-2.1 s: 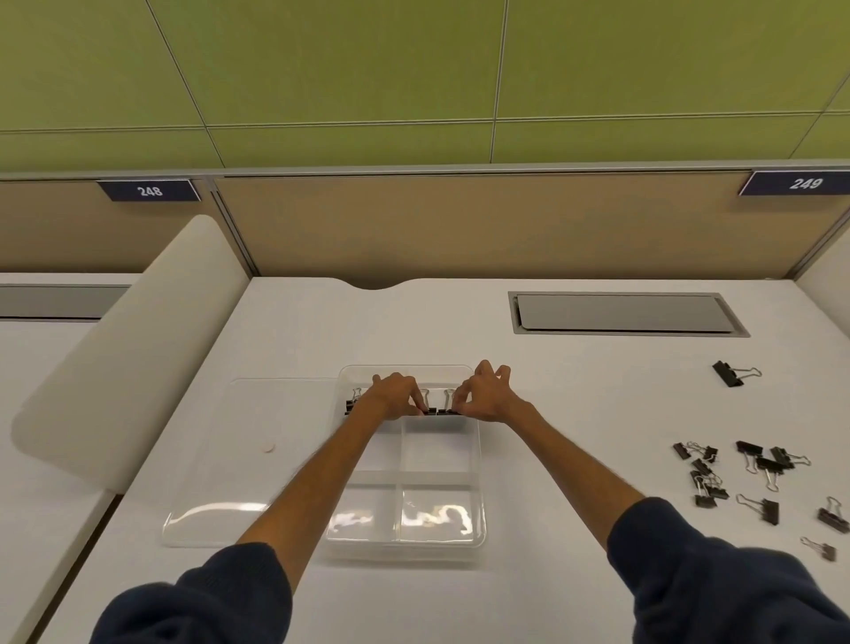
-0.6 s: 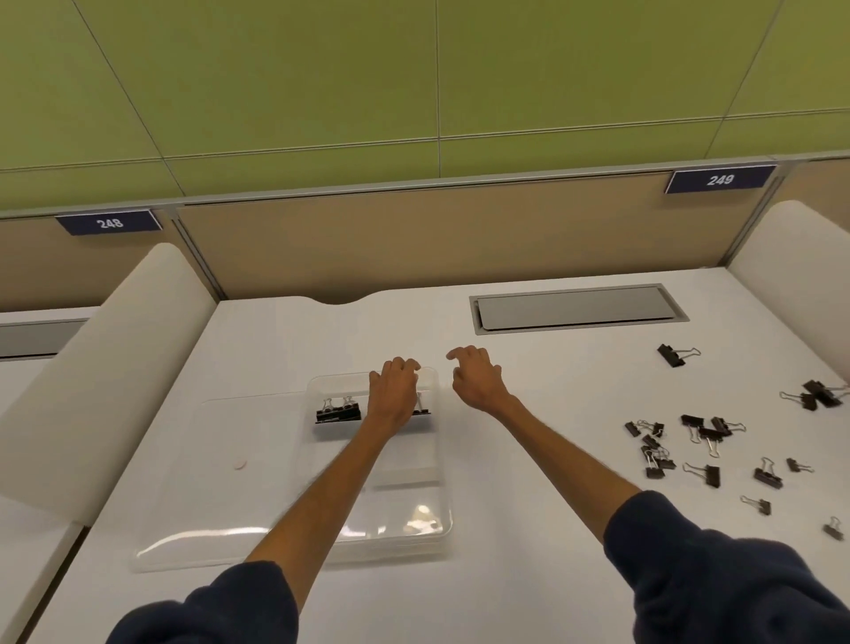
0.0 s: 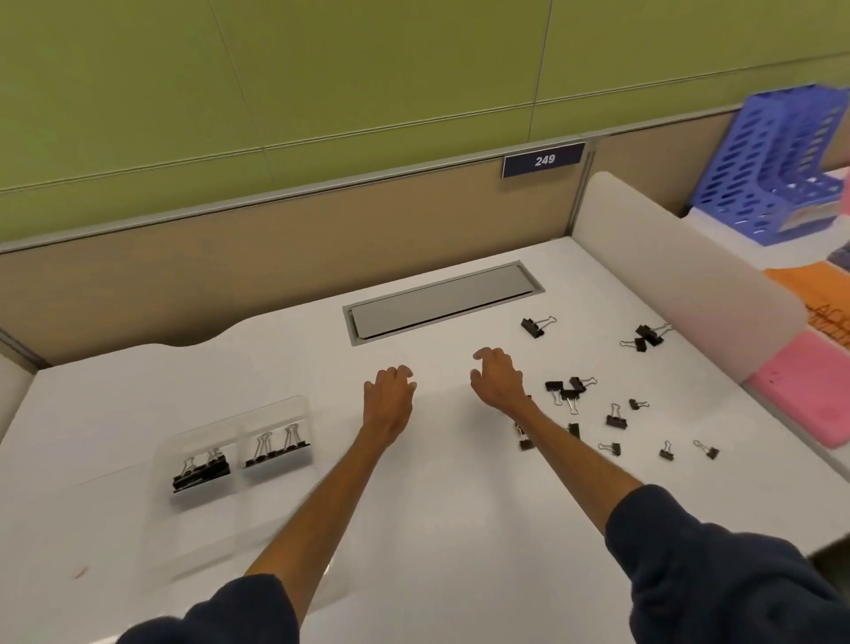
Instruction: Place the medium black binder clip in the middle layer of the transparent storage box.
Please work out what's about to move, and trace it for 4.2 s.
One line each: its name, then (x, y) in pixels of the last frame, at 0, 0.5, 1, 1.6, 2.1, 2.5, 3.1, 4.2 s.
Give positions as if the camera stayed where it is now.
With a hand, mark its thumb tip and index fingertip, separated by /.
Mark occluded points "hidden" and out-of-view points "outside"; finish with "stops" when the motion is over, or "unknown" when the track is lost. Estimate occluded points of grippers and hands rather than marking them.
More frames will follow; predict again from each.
large black binder clip: (534, 327) (534, 327) (534, 327) (534, 341) (527, 337) (474, 336) (343, 386) (259, 451)
large black binder clip: (649, 335) (649, 335) (650, 338) (650, 342) (614, 322) (533, 323) (393, 359) (281, 439)
left hand: (408, 381)/(407, 373) (499, 363)/(498, 349) (523, 337)/(531, 319) (520, 344)/(535, 333) (523, 342)/(526, 328) (472, 342)/(469, 330) (338, 393)/(338, 381) (256, 449)/(260, 436)
right hand: (478, 372)/(478, 358) (586, 359)/(584, 350) (632, 336)/(632, 329) (663, 356)/(649, 339) (633, 339)/(614, 317) (549, 338)/(534, 318) (400, 366)/(383, 354) (276, 448)/(262, 444)

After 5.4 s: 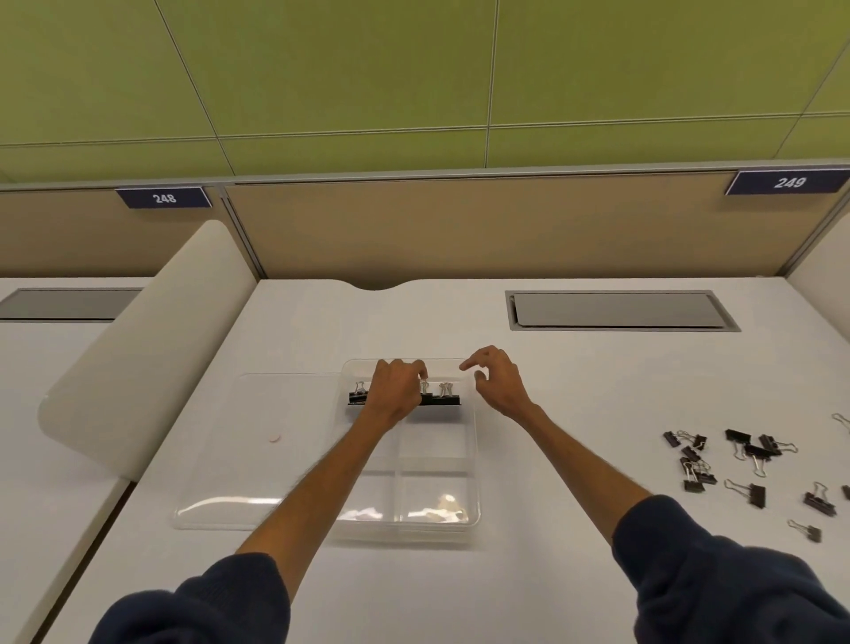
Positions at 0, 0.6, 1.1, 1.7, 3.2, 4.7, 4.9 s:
medium black binder clip: (737, 437) (737, 437) (737, 437) (737, 437) (754, 444) (508, 389) (458, 394)
medium black binder clip: (757, 453) (757, 453) (757, 453) (757, 453) (771, 471) (540, 389) (487, 387)
left hand: (409, 379)/(422, 372) (516, 398)/(516, 394) (624, 433)/(623, 422) (720, 452)/(737, 435) (745, 438)/(753, 436) (515, 396)/(503, 388) (463, 399)/(455, 386)
right hand: (483, 380)/(462, 372) (592, 410)/(573, 398) (721, 450)/(702, 438) (779, 460)/(770, 443) (774, 478)/(769, 459) (542, 393)/(540, 382) (489, 391)/(489, 379)

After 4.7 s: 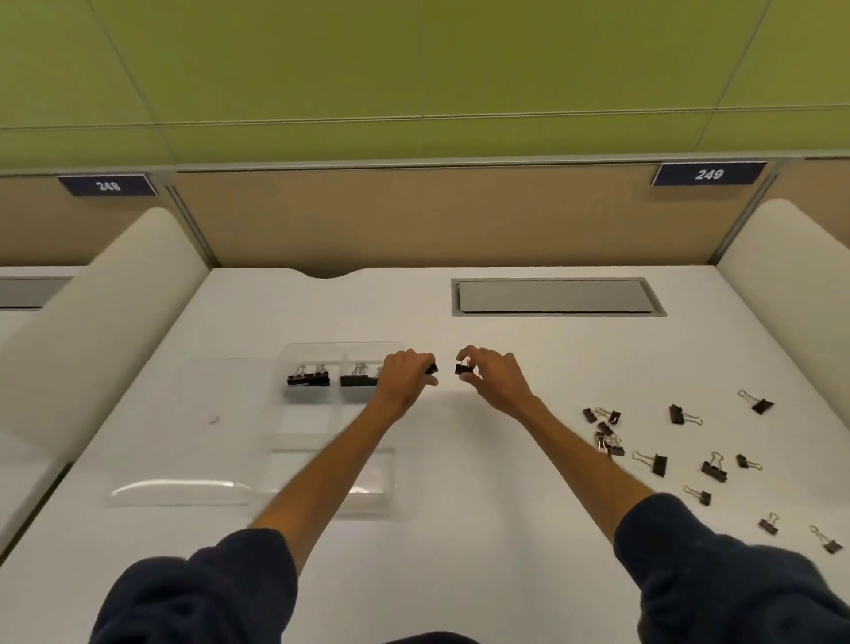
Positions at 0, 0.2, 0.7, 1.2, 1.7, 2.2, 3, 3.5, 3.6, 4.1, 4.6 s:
medium black binder clip: (432, 369) (384, 374) (294, 408) (287, 428) hidden hidden hidden (285, 432) stops
medium black binder clip: (464, 369) (413, 367) (317, 399) (300, 425) hidden hidden hidden (302, 432) stops
left hand: (437, 376)/(427, 368) (387, 378)/(382, 367) (296, 416)/(297, 402) (283, 425)/(285, 419) (279, 426)/(290, 431) (262, 413)/(285, 408) (328, 381)/(335, 377) (459, 382)/(451, 376) (483, 387)/(476, 378) (579, 409)/(576, 396) (629, 426)/(672, 418)
right hand: (464, 372)/(463, 362) (413, 371)/(414, 360) (311, 407)/(319, 394) (297, 425)/(305, 421) (312, 423)/(299, 431) (311, 424)/(300, 418) (381, 377)/(373, 375) (508, 376)/(511, 373) (533, 383)/(536, 379) (645, 420)/(646, 408) (718, 467)/(710, 465)

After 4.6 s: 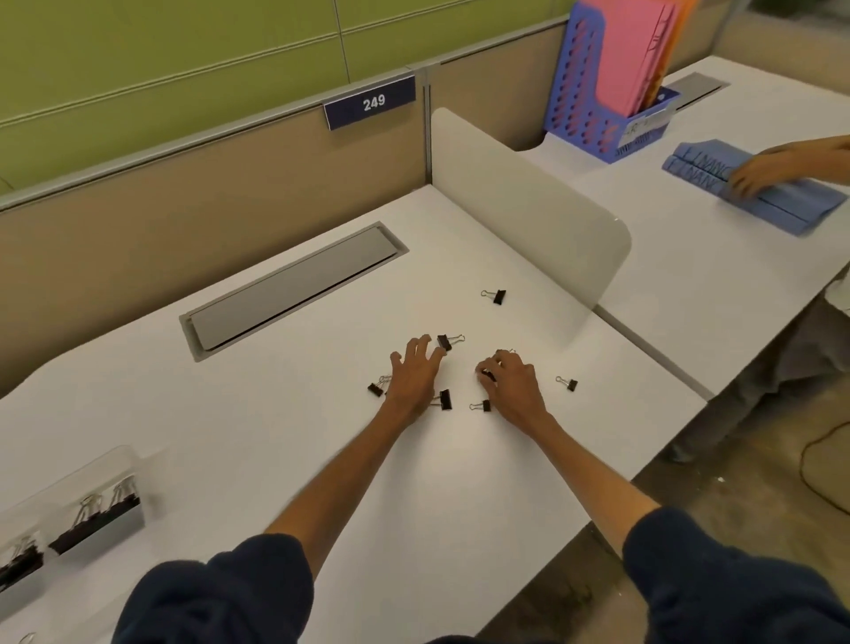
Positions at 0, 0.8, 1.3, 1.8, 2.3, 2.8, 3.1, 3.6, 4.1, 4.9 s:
medium black binder clip: (445, 343) (445, 358) (440, 362) (365, 381) (227, 422) (63, 537) outside outside outside outside
medium black binder clip: (489, 376) (477, 370) (472, 365) (395, 361) (267, 394) (108, 488) (25, 559) outside outside outside
left hand: (408, 381)/(438, 352) (445, 358)/(442, 348) (438, 363)/(439, 355) (362, 380)/(364, 371) (223, 428)/(224, 422) (56, 548)/(59, 531) outside outside outside outside
right hand: (485, 373)/(481, 372) (488, 378)/(475, 370) (491, 375)/(469, 357) (421, 378)/(390, 359) (286, 395)/(256, 391) (112, 488)/(96, 485) (21, 563)/(5, 557) outside outside (1, 637)/outside

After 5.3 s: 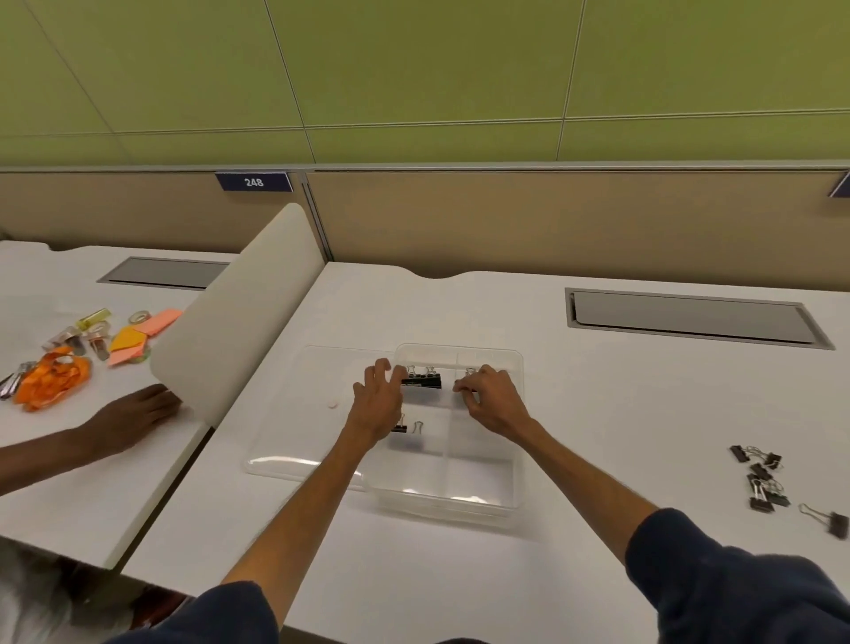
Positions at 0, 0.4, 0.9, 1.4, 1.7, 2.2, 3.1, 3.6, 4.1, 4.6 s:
medium black binder clip: (837, 524) (837, 524) (837, 524) (837, 524) (837, 524) (837, 524) (837, 524) outside outside (848, 462)
left hand: (390, 408)/(397, 381) (461, 383)/(455, 378) (582, 403)/(580, 397) (732, 490)/(713, 465) (790, 519)/(768, 485) (831, 519)/(816, 479) outside/(819, 502) (827, 523)/(828, 505) outside/(846, 485) outside/(841, 455)
right hand: (468, 391)/(457, 391) (525, 387)/(515, 387) (659, 417)/(648, 412) (806, 472)/(788, 462) outside outside outside outside outside outside

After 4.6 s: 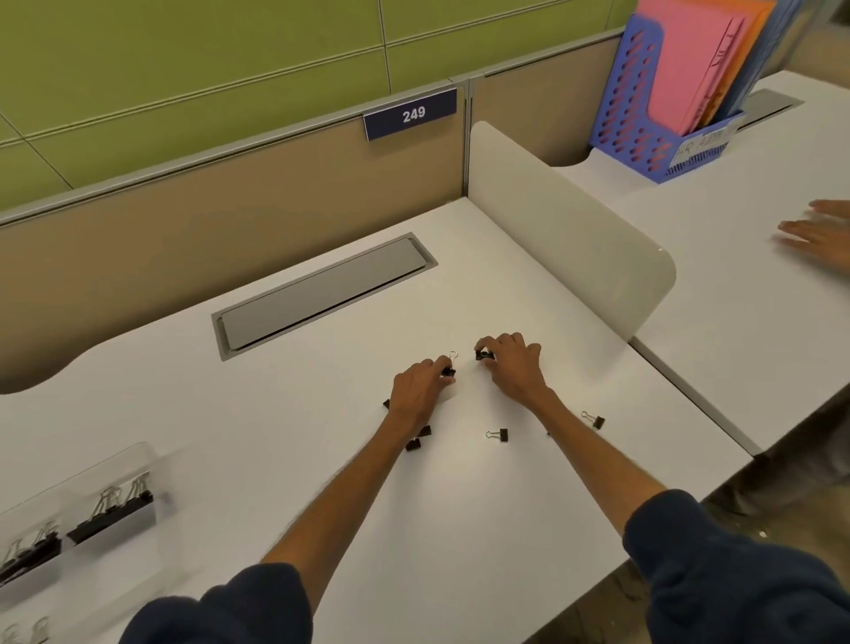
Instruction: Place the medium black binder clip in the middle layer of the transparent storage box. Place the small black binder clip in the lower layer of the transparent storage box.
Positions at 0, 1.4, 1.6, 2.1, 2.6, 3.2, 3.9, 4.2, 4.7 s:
medium black binder clip: (448, 370) (170, 450) (124, 490) (1, 616) outside hidden hidden hidden hidden
medium black binder clip: (483, 355) (212, 430) (163, 461) (56, 555) (8, 635) outside outside stops
left hand: (449, 375)/(444, 367) (176, 454)/(164, 450) (127, 493)/(121, 486) (5, 619)/outside outside outside outside (32, 578)/(32, 556) (209, 499)/(204, 478)
right hand: (491, 358)/(481, 349) (211, 437)/(200, 428) (164, 469)/(152, 461) (55, 566)/(32, 556) outside outside (32, 584)/(25, 592) (109, 523)/(91, 512) (273, 455)/(261, 447)

